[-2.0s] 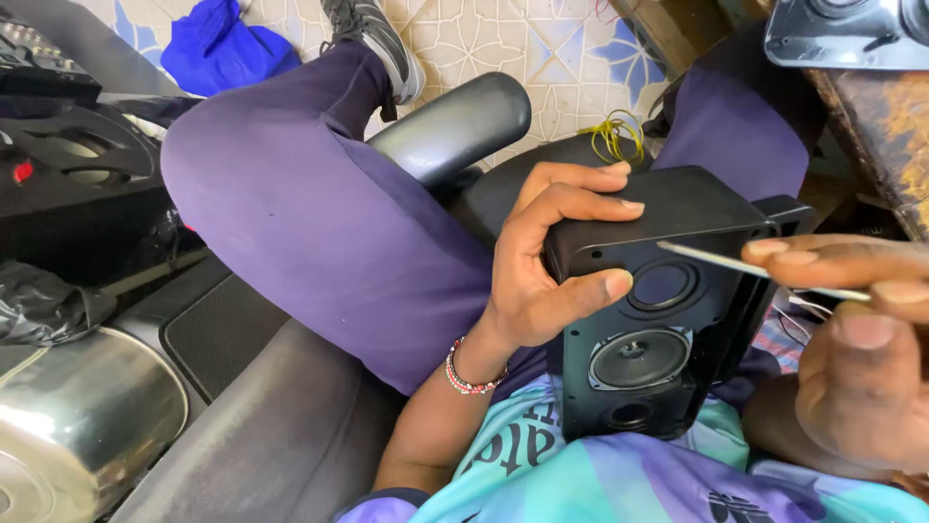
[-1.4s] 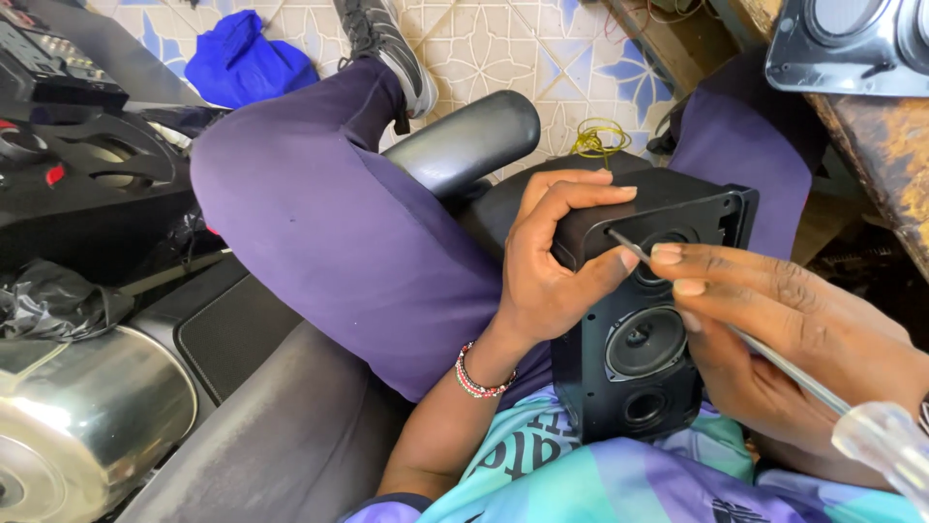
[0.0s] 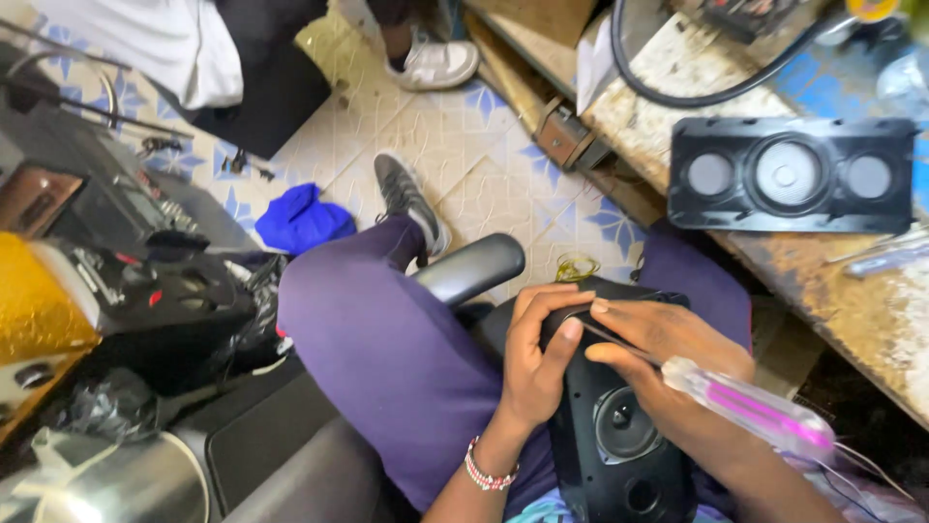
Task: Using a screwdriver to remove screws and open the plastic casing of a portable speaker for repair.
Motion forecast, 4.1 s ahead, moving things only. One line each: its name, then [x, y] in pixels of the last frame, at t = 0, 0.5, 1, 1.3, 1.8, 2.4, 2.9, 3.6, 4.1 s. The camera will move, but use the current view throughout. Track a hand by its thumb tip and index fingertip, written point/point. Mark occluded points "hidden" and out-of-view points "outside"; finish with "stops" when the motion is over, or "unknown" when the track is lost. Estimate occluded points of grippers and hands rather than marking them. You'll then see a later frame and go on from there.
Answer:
screwdriver with clear purple handle: [694, 381] [683, 367] [694, 355] [700, 353] [691, 368] [711, 367] [688, 369] [681, 358] [704, 347]
left hand: [573, 323]/[588, 298] [571, 322]/[585, 300] [578, 331]/[589, 301] [580, 330]/[587, 298] stops
right hand: [596, 352]/[597, 321] [608, 348]/[579, 312] [620, 342]/[599, 322] [625, 341]/[595, 327] [615, 350]/[603, 334] [613, 347]/[598, 333] [613, 353]/[604, 317] [617, 358]/[599, 328] [623, 331]/[596, 319]

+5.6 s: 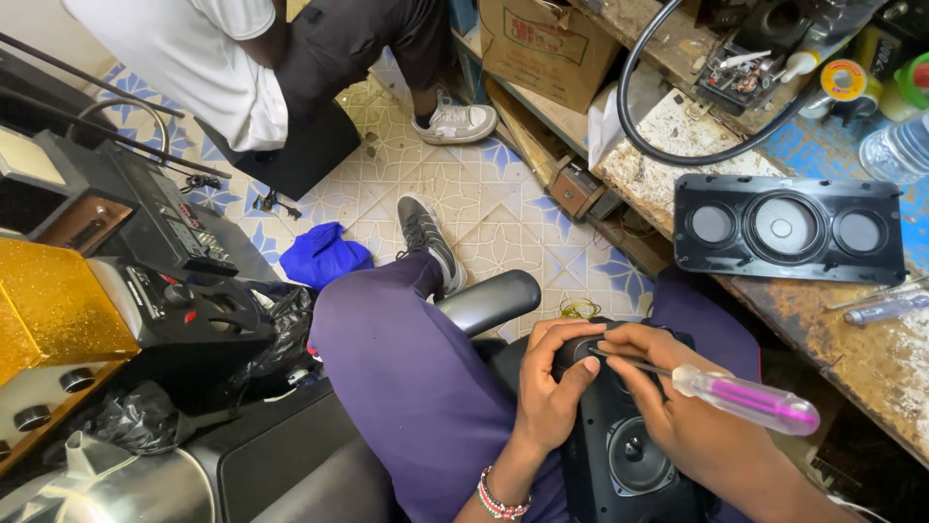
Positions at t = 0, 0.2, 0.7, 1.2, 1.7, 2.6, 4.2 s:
screwdriver with clear purple handle: [697, 382] [695, 376] [697, 380] [743, 398] [781, 397] [596, 338] hidden
left hand: [595, 358]/[600, 330] [596, 360]/[600, 330] [595, 361]/[601, 331] [590, 360]/[594, 330] [589, 356]/[596, 326] [587, 353]/[597, 357] [570, 351]/[575, 326]
right hand: [616, 369]/[609, 338] [622, 374]/[612, 339] [623, 375]/[619, 337] [649, 383]/[641, 345] [667, 371]/[643, 347] [592, 360]/[595, 338] unknown

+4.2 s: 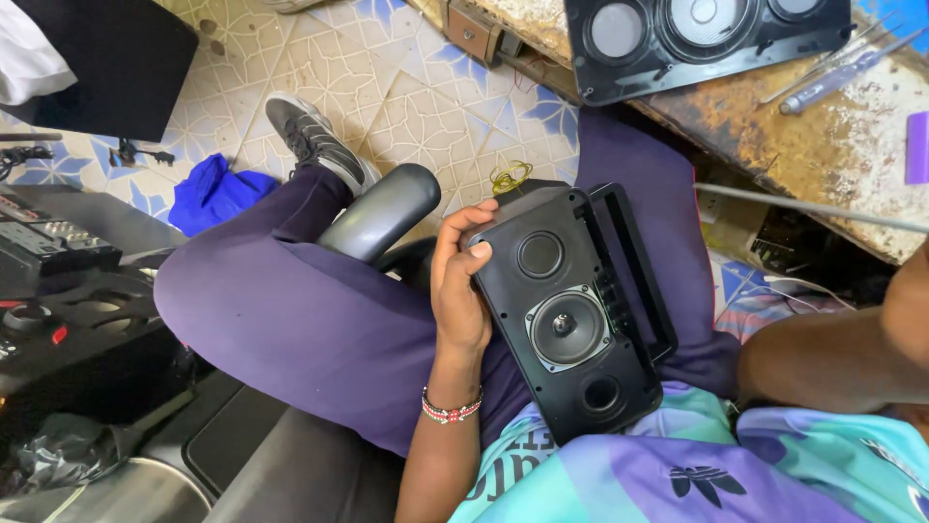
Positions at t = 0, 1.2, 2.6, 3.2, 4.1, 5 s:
black portable speaker: [569, 317] [581, 326] [589, 317] [576, 302] [582, 304] [591, 312]
screwdriver with clear purple handle: hidden [702, 214] [677, 152] [653, 137] [640, 133] [700, 142]
left hand: [484, 255]/[485, 221] [507, 252]/[508, 218] [617, 199]/[632, 181] [607, 190]/[592, 181] [616, 195]/[595, 186] [606, 219]/[614, 184]

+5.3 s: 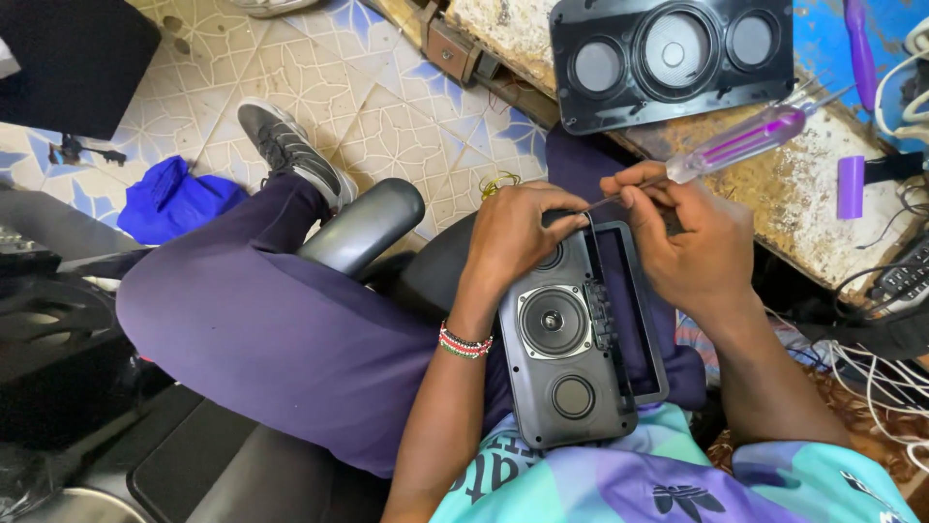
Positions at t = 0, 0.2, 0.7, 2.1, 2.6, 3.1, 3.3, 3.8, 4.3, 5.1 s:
screwdriver with clear purple handle: [690, 166] [762, 139] [585, 188] [885, 170] [684, 301] [657, 273] [627, 304] [625, 307] [640, 301] [620, 308]
left hand: [583, 223]/[589, 208] [587, 214]/[584, 210] [589, 209]/[585, 217] [525, 188]/[546, 210] [540, 202]/[556, 217] [539, 195]/[555, 218] [537, 195]/[555, 216] stops
right hand: [631, 183]/[621, 177] [685, 173]/[672, 159] [588, 223]/[597, 194] outside/[872, 124] [817, 321]/[750, 299] [765, 266]/[697, 263] [720, 301]/[632, 288] [707, 294]/[666, 297] [715, 281]/[688, 294] [753, 292]/[688, 289]

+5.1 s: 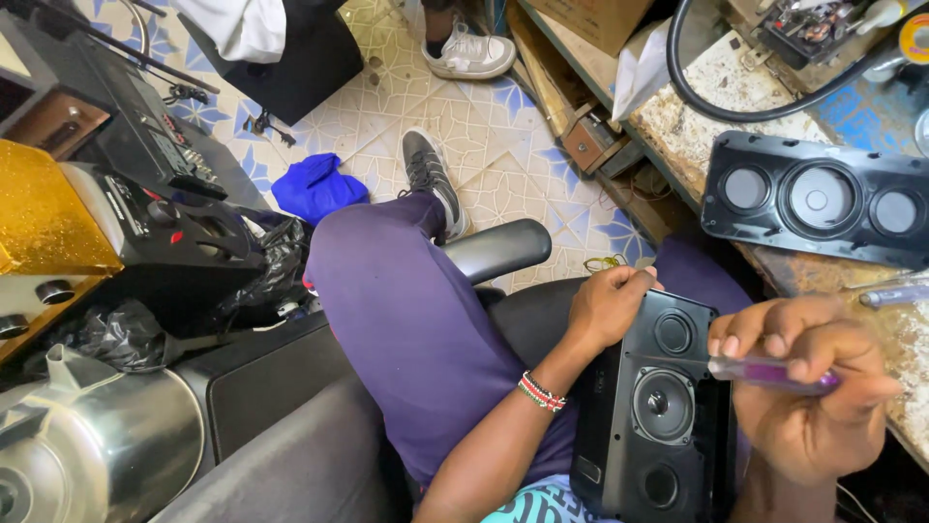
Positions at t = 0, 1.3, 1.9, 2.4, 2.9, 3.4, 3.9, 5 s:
black portable speaker: [653, 402] [657, 410] [657, 414] [665, 406] [681, 405] [680, 407] [677, 405] [674, 398]
screwdriver with clear purple handle: [740, 369] [750, 361] [744, 369] [799, 385] [927, 377] outside [713, 285] outside
left hand: [650, 271]/[663, 294] [659, 272]/[670, 294] [656, 272]/[666, 293] [673, 287]/[684, 290] [686, 298]/[704, 310] [690, 308]/[696, 315] [691, 313]/[691, 312] [674, 276]/[685, 279]
right hand: [880, 380]/[809, 373] [685, 369]/[669, 352] [671, 364]/[665, 347] [709, 371]/[710, 351] [810, 341]/[819, 327] [830, 331]/[850, 321] [703, 312]/[696, 296] outside

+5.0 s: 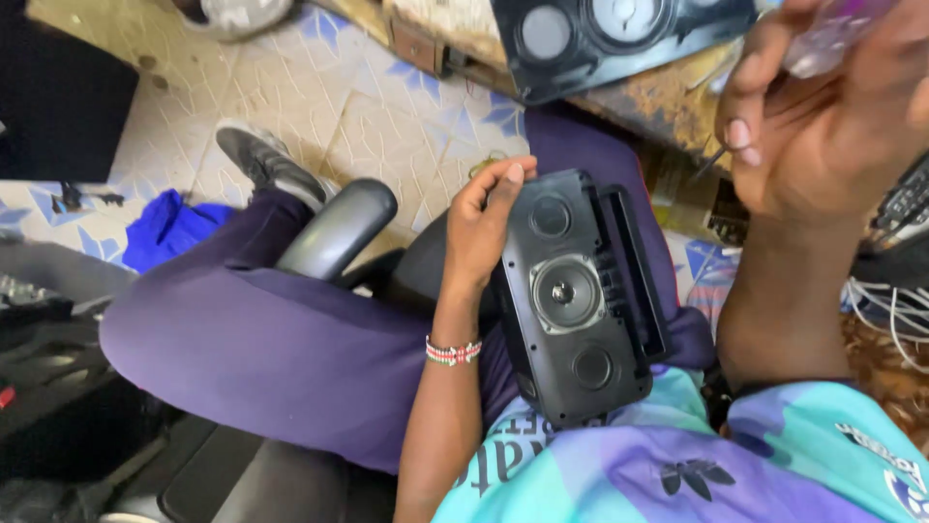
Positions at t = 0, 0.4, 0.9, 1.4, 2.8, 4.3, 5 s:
screwdriver with clear purple handle: [806, 58] [746, 200] [762, 193] [714, 187] [695, 210] [653, 206] [665, 203]
right hand: [894, 55]/[793, 17] [865, 177]/[732, 193] [897, 152]/[742, 199] [831, 144]/[691, 197] [772, 182]/[721, 167] [628, 242]/[611, 224] [620, 233]/[601, 227]

